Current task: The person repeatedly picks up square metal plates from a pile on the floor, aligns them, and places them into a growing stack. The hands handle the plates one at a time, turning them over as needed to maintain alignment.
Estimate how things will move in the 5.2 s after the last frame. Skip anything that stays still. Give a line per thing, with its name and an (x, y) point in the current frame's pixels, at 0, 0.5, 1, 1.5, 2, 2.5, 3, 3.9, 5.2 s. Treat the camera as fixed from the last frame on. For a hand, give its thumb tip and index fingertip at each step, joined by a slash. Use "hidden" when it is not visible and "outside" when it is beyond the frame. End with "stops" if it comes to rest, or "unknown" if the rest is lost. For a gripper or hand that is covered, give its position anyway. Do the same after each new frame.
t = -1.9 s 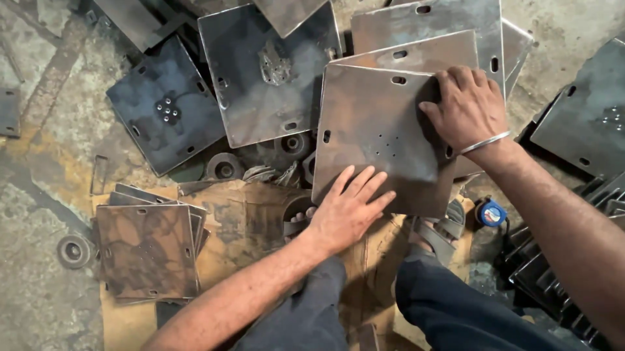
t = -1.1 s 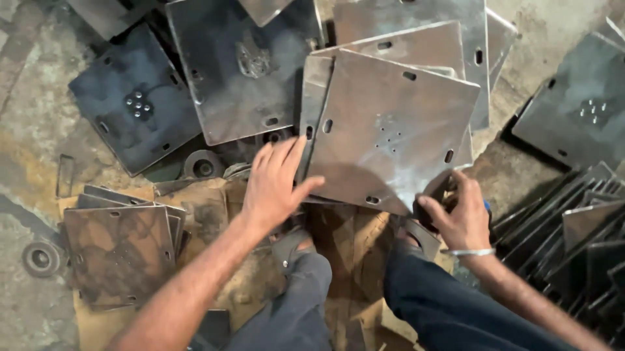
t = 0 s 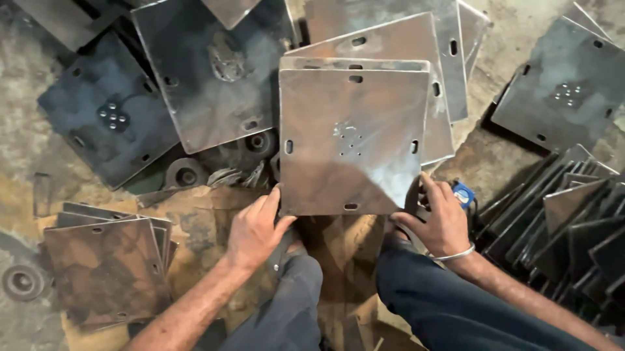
rusty square steel plate with slots and small center holes: (352, 142) (353, 140) (350, 140) (354, 136) (351, 131) (347, 134) (346, 134) (349, 128) (352, 135)
left hand: (294, 219)/(278, 186) (291, 215)/(279, 187) (289, 216)/(277, 189) (294, 212)/(282, 187) (293, 211)/(283, 190) (289, 210)/(280, 176) (288, 211)/(273, 176) (291, 187)/(276, 148) (294, 173)/(277, 141)
right hand: (396, 215)/(425, 172) (406, 218)/(423, 173) (402, 219)/(421, 175) (401, 215)/(419, 187) (405, 208)/(419, 194) (414, 190)/(407, 199) (417, 191)/(413, 204) (424, 114)/(428, 116) (415, 162)/(424, 141)

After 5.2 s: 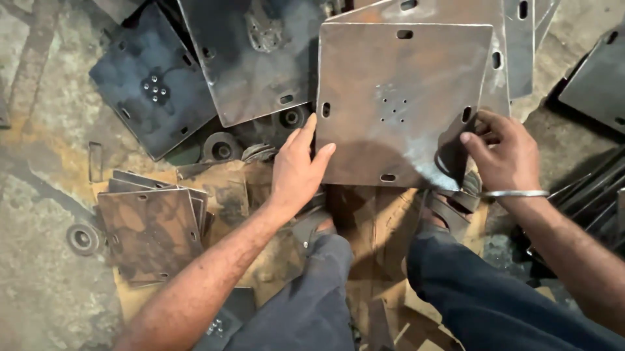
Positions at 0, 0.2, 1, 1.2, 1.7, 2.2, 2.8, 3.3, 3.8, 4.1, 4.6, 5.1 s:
left hand: (331, 147)/(314, 113) (330, 145)/(313, 110) (331, 94)/(313, 59) (337, 79)/(320, 42) (333, 74)/(319, 38) (332, 74)/(315, 30) (330, 182)/(313, 147) (325, 188)/(310, 172) (326, 188)/(309, 175) (325, 191)/(306, 164) (366, 193)/(379, 173) (374, 193)/(377, 180)
right hand: (465, 139)/(477, 116) (462, 133)/(477, 115) (481, 95)/(499, 74) (480, 70)/(499, 53) (478, 69)/(494, 50) (472, 90)/(493, 69) (440, 196)/(470, 158) (441, 192)/(464, 164) (442, 191)/(465, 164) (444, 193)/(469, 163) (397, 35)/(399, 23) (411, 31)/(416, 24)

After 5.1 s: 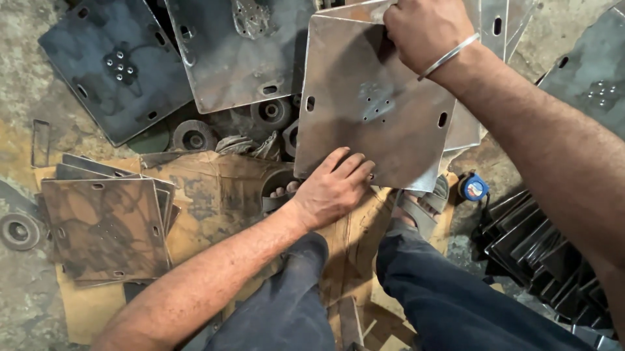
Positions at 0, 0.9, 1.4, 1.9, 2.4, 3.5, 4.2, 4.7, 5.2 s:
left hand: (359, 191)/(362, 178) (356, 195)/(360, 180) (358, 193)/(364, 176) (364, 192)/(370, 179) (298, 141)/(289, 112) (314, 108)/(297, 71) (318, 173)/(294, 134) (327, 125)/(299, 84) (328, 95)/(305, 40)
right hand: (400, 36)/(405, 30) (404, 34)/(407, 33) (461, 103)/(468, 91) (451, 144)/(461, 131) (427, 162)/(452, 134) (424, 164)/(445, 142) stops

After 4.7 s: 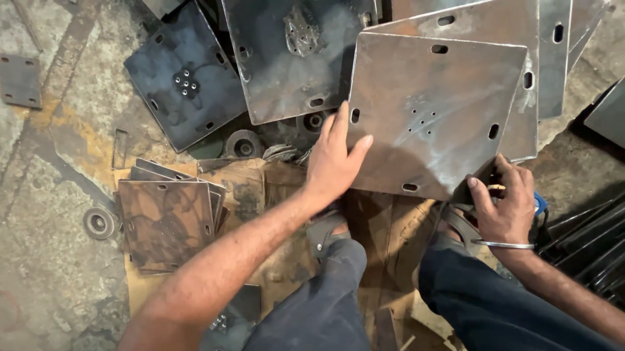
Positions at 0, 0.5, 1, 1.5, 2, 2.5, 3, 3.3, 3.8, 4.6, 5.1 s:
left hand: (368, 140)/(342, 101) (370, 111)/(348, 60) (349, 169)/(338, 143) (352, 190)/(340, 156) (354, 193)/(338, 149) (349, 184)/(333, 141) (350, 146)/(337, 116) (351, 144)/(338, 116) (346, 173)/(332, 143) (393, 202)/(402, 187) (343, 190)/(350, 157)
right hand: (472, 181)/(497, 157) (471, 182)/(496, 156) (469, 182)/(495, 156) (472, 186)/(491, 165) (474, 184)/(489, 167) (479, 178)/(494, 162) (487, 148)/(493, 134) (488, 147)/(493, 133) (488, 133)/(499, 119) (487, 138)/(502, 116) (493, 74)/(507, 50)

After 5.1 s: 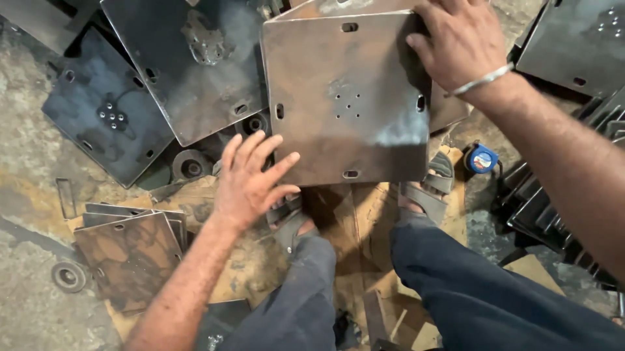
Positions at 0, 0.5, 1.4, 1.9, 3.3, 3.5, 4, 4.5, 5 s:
rusty square steel plate with slots and small center holes: (348, 104) (366, 117) (353, 111) (353, 111) (354, 103) (354, 104) (356, 108) (351, 109) (351, 103)
left hand: (296, 188)/(294, 154) (296, 167)/(262, 121) (287, 200)/(277, 162) (298, 200)/(278, 165) (299, 194)/(279, 183) (299, 194)/(280, 187) (302, 195)/(277, 187) (291, 151)/(270, 116) (289, 150)/(270, 114)
right hand: (416, 44)/(423, 17) (425, 176)/(457, 147) (403, 191)/(433, 148) (405, 191)/(433, 147) (412, 183)/(431, 159) (410, 185)/(429, 161) (413, 185)/(433, 162) (427, 123)/(433, 103) (426, 115)/(431, 104)

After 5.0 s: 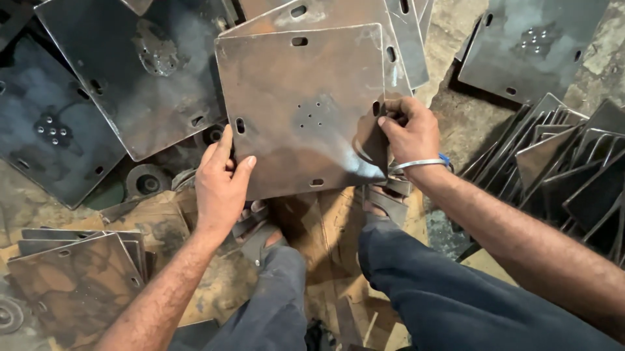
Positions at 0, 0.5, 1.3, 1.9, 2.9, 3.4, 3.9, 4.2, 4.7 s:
rusty square steel plate with slots and small center holes: (310, 112) (309, 112) (312, 112) (309, 108) (305, 105) (305, 104) (298, 110) (261, 135) (153, 207)
left hand: (251, 161)/(228, 126) (251, 163)/(225, 127) (239, 156)/(221, 132) (248, 160)/(227, 124) (254, 203)/(229, 171) (254, 185)/(228, 152) (242, 159)/(228, 137) (214, 177)/(217, 170) (106, 257)/(127, 250)
right hand: (382, 120)/(385, 109) (381, 117)/(385, 107) (387, 115)/(391, 108) (385, 108)/(388, 103) (383, 122)/(389, 107) (379, 130)/(386, 107) (361, 150)/(374, 119) (329, 171)/(337, 133) (308, 181)/(303, 148)

